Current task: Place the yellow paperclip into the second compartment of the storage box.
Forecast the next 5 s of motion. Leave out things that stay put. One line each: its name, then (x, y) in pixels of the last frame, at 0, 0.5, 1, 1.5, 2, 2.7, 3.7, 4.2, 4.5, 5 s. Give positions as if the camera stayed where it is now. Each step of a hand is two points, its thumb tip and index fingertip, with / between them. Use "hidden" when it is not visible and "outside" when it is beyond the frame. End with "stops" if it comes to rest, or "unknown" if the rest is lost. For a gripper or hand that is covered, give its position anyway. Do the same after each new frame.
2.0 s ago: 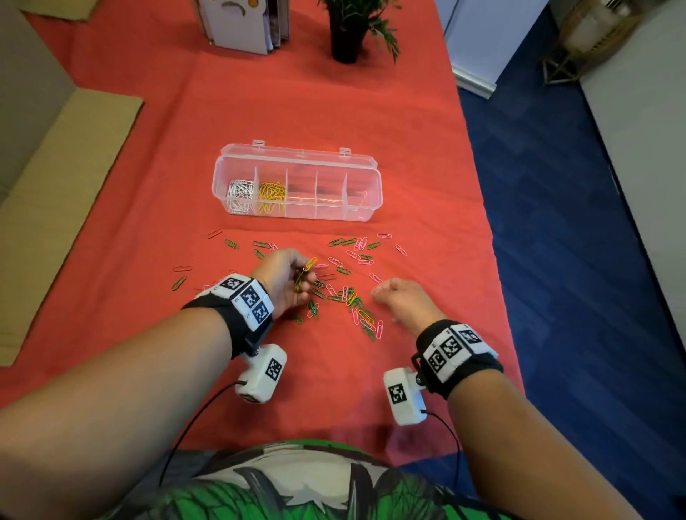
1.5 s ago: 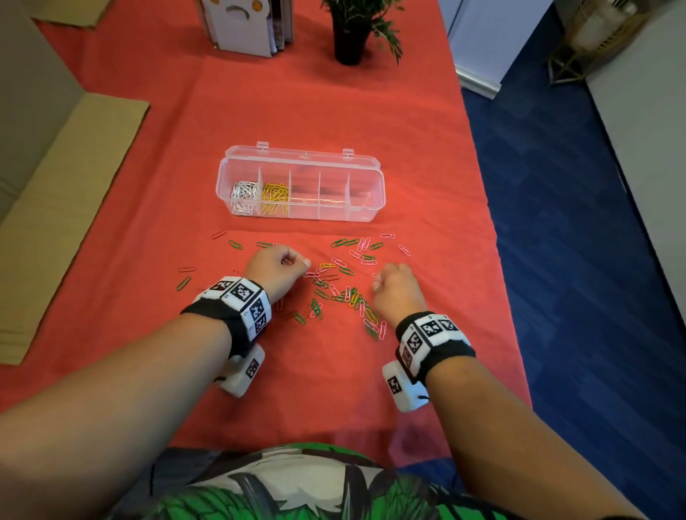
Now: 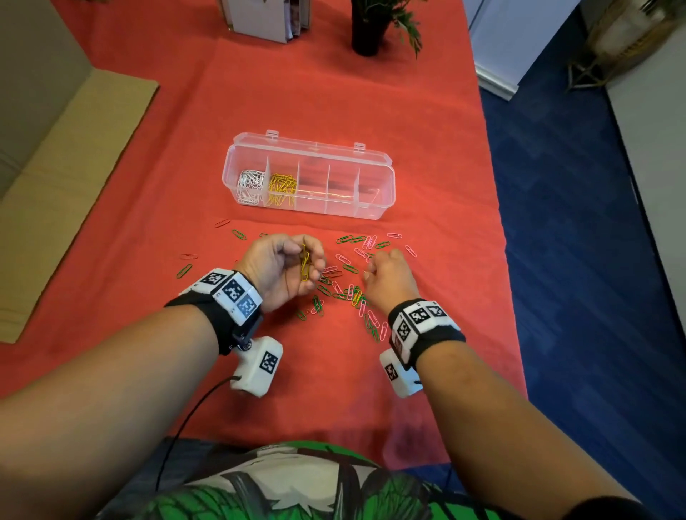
bunch of yellow paperclips: (304, 264) (341, 274) (322, 266) (301, 257) (277, 246) hidden (251, 230) (255, 236) (258, 234) (264, 231)
linked yellow paperclips: (357, 297) (366, 281) (376, 262) (349, 246) (310, 237) (285, 231) (288, 228) (297, 224) (294, 227) (292, 230)
green paperclip: hidden (393, 282) (383, 260) (327, 254) (300, 245) (282, 235) (280, 234) (286, 228) (286, 231) hidden
left hand: (302, 252)/(320, 254) (358, 301)/(367, 284) (330, 268)/(335, 271) (320, 244)/(315, 262) (301, 250)/(292, 255) (274, 243)/(277, 246) (275, 235)/(272, 240) (279, 233)/(280, 237) (282, 232)/(279, 238) (284, 232)/(284, 234)
right hand: (370, 274)/(369, 272) (398, 277)/(393, 270) (379, 267)/(377, 255) (334, 244)/(326, 240) (315, 235)/(306, 234) (288, 237)/(280, 227) (300, 221)/(296, 226) (311, 225)/(305, 225) (312, 234)/(305, 229) (305, 234)/(302, 229)

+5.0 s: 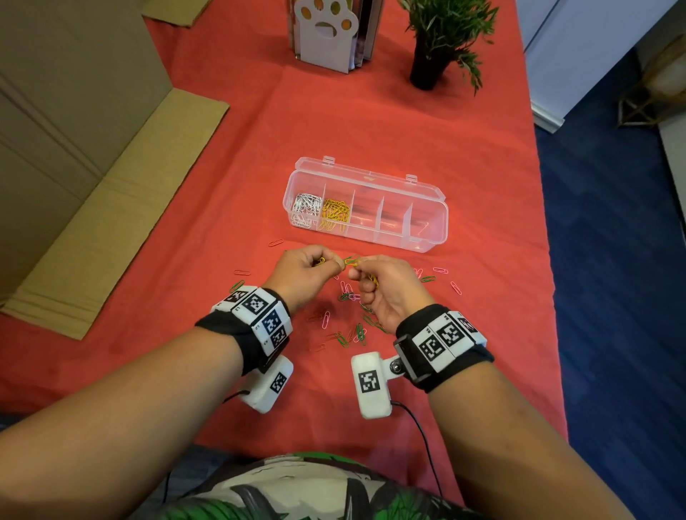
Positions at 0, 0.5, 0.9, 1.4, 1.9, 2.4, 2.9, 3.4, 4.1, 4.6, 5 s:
bunch of yellow paperclips: (322, 259) (324, 260) (331, 265) (329, 269) (327, 274) hidden hidden hidden hidden hidden hidden
linked yellow paperclips: (352, 263) (350, 266) (357, 267) (354, 269) (354, 263) (352, 263) (351, 259) (369, 262) (374, 256) (356, 241) (361, 243)
green paperclip: hidden hidden hidden hidden (343, 270) hidden hidden hidden (372, 264) (363, 253) (355, 244)
left hand: (340, 262)/(342, 265) (341, 277)/(347, 263) (348, 275)/(361, 256) (343, 256)/(352, 257) (352, 280)/(353, 281) (344, 260)/(349, 277) (356, 263)/(348, 284) (346, 231)/(346, 235) (371, 252)/(373, 239) (355, 255)/(361, 234) (350, 235)/(356, 234)
right hand: (360, 266)/(359, 261) (360, 258)/(354, 262) (369, 253)/(364, 259) (366, 265)/(361, 269) (367, 262)/(367, 261) (360, 265)/(347, 259) (361, 253)/(349, 255) (378, 252)/(371, 261) (385, 249)/(375, 256) (362, 237)/(362, 241) (372, 244)/(362, 240)

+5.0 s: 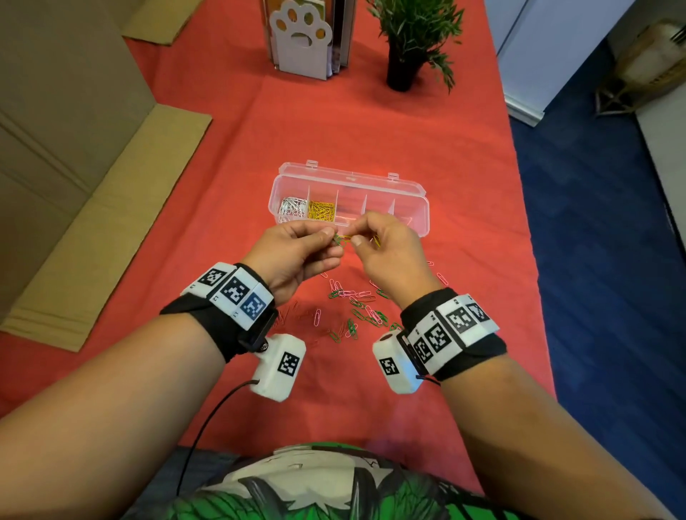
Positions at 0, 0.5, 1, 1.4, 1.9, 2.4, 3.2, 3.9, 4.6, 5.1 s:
linked yellow paperclips: (343, 238) (345, 235) (343, 228) (342, 232) (338, 232) (333, 233) (336, 248) (354, 236) (310, 230) hidden
green paperclip: (337, 239) (337, 236) (342, 224) (338, 224) (325, 229) (326, 230) (346, 258) hidden hidden hidden
left hand: (332, 231)/(337, 230) (331, 233)/(332, 239) (339, 234)/(343, 237) (337, 233)/(339, 235) (337, 233)/(343, 227) (329, 236)/(341, 219) (334, 255)/(329, 237) (281, 285)/(288, 278) (319, 237)/(327, 223) (276, 241)/(282, 229)
right hand: (354, 238)/(343, 235) (355, 232)/(348, 230) (350, 232)/(347, 230) (351, 238)/(348, 235) (353, 234)/(335, 230) (348, 231)/(334, 227) (347, 244)/(337, 242) (350, 223)/(337, 220) (356, 199)/(286, 211) (350, 227)/(336, 213)

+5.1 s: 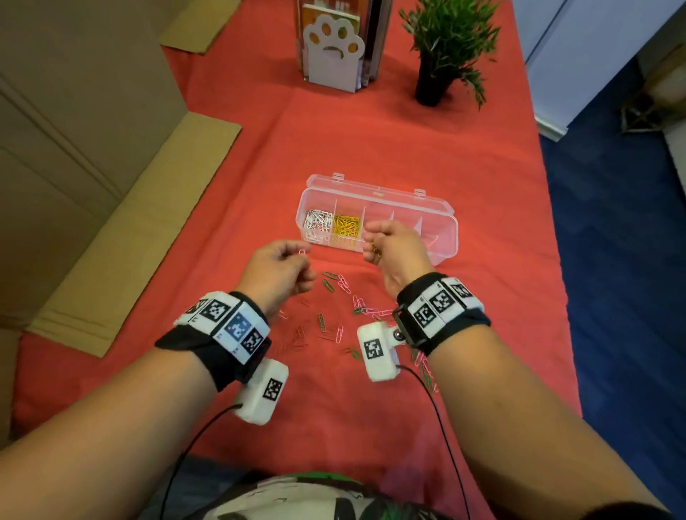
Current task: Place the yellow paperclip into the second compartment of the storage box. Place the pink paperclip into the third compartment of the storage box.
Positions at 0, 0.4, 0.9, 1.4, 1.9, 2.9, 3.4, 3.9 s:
pink paperclip: (302, 253) (280, 279) (316, 262) (351, 246) (383, 231) stops
left hand: (305, 258)/(312, 247) (280, 283)/(282, 276) (379, 214)/(384, 211) (328, 316)/(342, 312) (308, 309)/(320, 308) (339, 291)/(343, 295) (338, 332)/(335, 337) (347, 339)/(343, 341)
right hand: (379, 246)/(366, 231) (352, 209)/(339, 194) (426, 295)/(413, 284) (374, 303)/(377, 308) (364, 300)/(365, 292) (382, 309)/(382, 309) (390, 324)/(388, 330) (444, 323)/(442, 323)

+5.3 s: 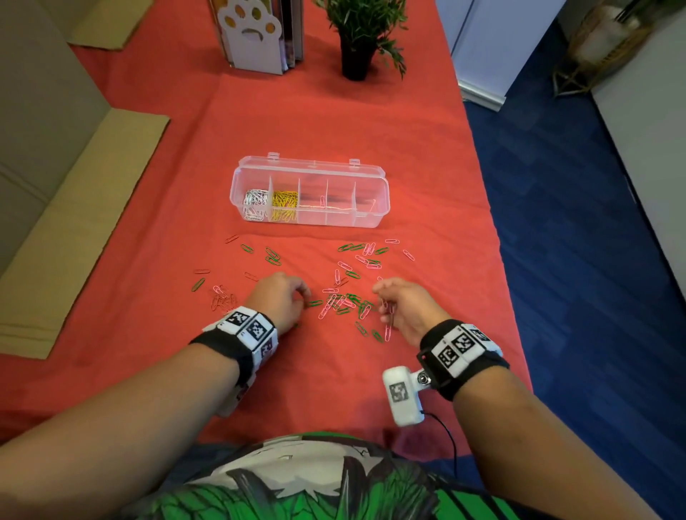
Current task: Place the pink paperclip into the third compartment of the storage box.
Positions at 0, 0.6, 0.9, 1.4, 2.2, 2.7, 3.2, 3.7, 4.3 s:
left hand: (298, 301)/(310, 298) (324, 308)/(319, 306) (316, 291)/(318, 294) (323, 282)/(334, 279) (326, 284)/(324, 281) (328, 287)/(326, 290) (333, 259)/(341, 265) (339, 273)/(338, 276) (308, 267)/(322, 270)
right hand: (379, 294)/(373, 290) (370, 313)/(376, 298) (366, 309)/(369, 305) (396, 282)/(393, 283) (400, 299)/(398, 292) (401, 300)/(395, 289) (397, 289)/(395, 291) (381, 299)/(378, 302) (391, 310)/(400, 317)

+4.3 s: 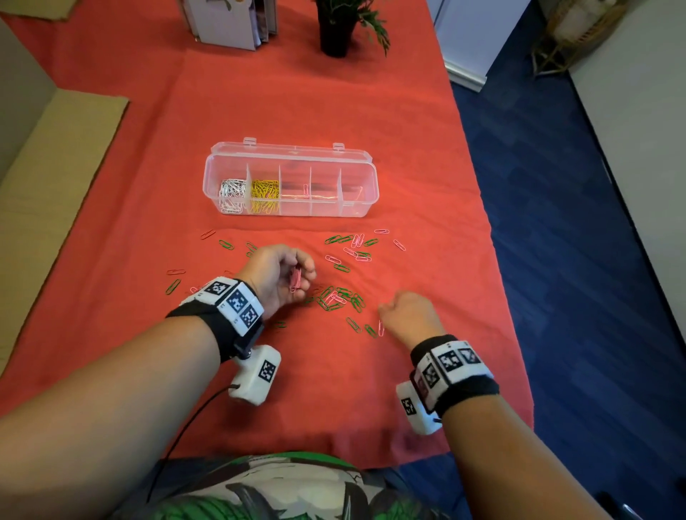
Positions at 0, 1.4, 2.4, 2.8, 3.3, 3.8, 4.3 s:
bunch of pink paperclips: hidden hidden hidden hidden hidden (316, 297) (326, 275)
left hand: (294, 263)/(309, 267) (308, 304)/(303, 299) (310, 302)/(302, 303) (188, 284)/(200, 275) (191, 297)/(199, 286) (209, 297)/(205, 290) (205, 303)/(202, 311)
right hand: (384, 305)/(393, 311) (358, 290)/(350, 292) (330, 298)/(330, 305) (317, 314)/(313, 311) (317, 321)/(308, 315) (317, 301)/(304, 297) (329, 246)/(304, 253)

